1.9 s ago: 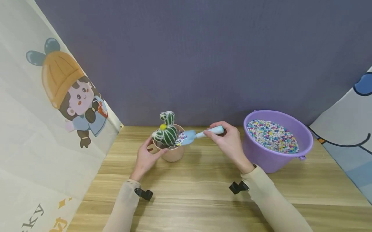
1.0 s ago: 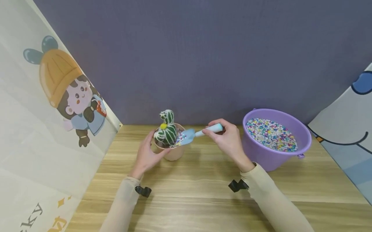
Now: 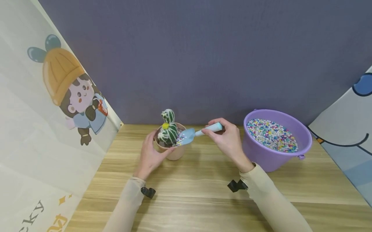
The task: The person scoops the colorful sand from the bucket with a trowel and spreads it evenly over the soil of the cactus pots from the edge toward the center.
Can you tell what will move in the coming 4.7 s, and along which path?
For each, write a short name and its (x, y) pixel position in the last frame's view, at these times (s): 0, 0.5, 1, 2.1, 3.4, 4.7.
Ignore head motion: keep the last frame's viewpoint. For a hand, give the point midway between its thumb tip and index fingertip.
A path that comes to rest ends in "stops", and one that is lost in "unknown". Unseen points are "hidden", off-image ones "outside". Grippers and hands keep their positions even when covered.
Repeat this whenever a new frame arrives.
light blue trowel: (198, 133) (198, 132) (197, 133) (193, 133) (195, 133) (219, 131)
right hand: (208, 128) (207, 128) (205, 129) (197, 129) (201, 130) (231, 128)

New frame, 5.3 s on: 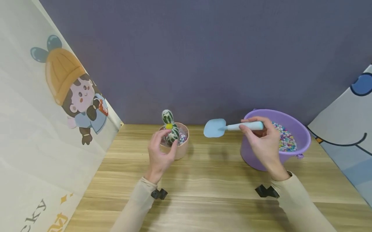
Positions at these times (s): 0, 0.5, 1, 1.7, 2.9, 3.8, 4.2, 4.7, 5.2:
light blue trowel: (231, 128) (243, 124) (258, 124) (278, 123) (296, 130) (297, 126) (287, 125) (288, 126) (291, 126)
left hand: (176, 136) (196, 142) (211, 146) (221, 149) (249, 138) (257, 131) stops
right hand: (247, 124) (262, 120) (280, 119) (304, 119) (318, 124) (318, 121) (303, 122) (304, 122) (312, 121)

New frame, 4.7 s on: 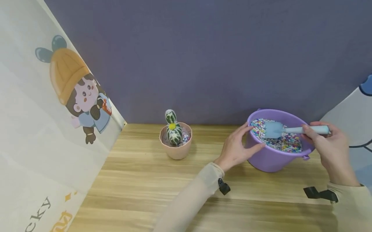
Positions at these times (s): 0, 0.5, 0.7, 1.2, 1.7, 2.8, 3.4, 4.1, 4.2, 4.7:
light blue trowel: (292, 130) (295, 131) (296, 130) (297, 129) (300, 127) (294, 127) (279, 129) (261, 132) (257, 133) (242, 137)
left hand: (262, 135) (262, 136) (261, 136) (261, 136) (261, 136) (224, 140) (211, 144) (199, 148) (194, 149) (171, 143)
right hand: (309, 127) (317, 126) (320, 126) (324, 128) (331, 127) (325, 128) (308, 129) (288, 133) (284, 134) (267, 137)

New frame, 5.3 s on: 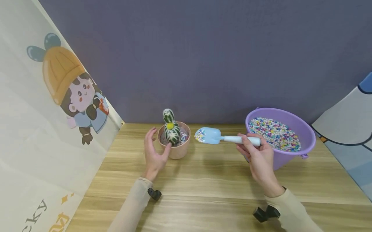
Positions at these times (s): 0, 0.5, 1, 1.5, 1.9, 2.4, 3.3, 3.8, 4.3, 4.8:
light blue trowel: (226, 139) (216, 139) (208, 140) (204, 138) stops
left hand: (164, 136) (168, 138) (169, 139) (171, 138) stops
right hand: (248, 136) (235, 136) (223, 138) (216, 136) (214, 135) (215, 136) (213, 137) (213, 134) (213, 132) (216, 131)

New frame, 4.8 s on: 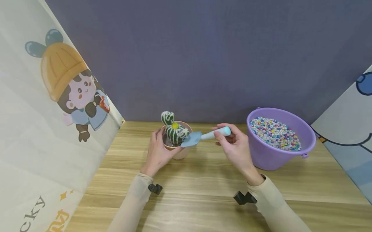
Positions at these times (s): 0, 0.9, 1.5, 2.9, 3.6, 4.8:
light blue trowel: (205, 136) (214, 130) (224, 138) (256, 134) (281, 131) (307, 133)
left hand: (175, 137) (175, 136) (172, 130) (202, 134) (230, 140) (251, 143)
right hand: (219, 130) (231, 126) (244, 129) (285, 129) (315, 128) (340, 125)

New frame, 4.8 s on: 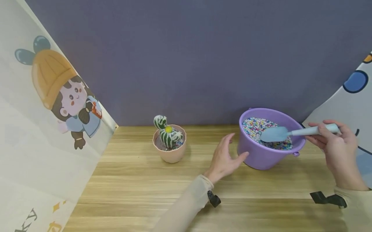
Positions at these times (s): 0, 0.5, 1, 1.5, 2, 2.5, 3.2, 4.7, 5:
light blue trowel: (297, 132) (306, 129) (302, 125) (285, 127) (280, 129) (277, 132) (281, 133) (288, 132) (290, 131)
left hand: (244, 143) (250, 136) (250, 133) (249, 133) (250, 133) (250, 133) (249, 134) (240, 138) (236, 142)
right hand: (328, 123) (338, 120) (334, 116) (311, 120) (304, 124) (299, 129) (307, 132) (321, 132) (323, 132)

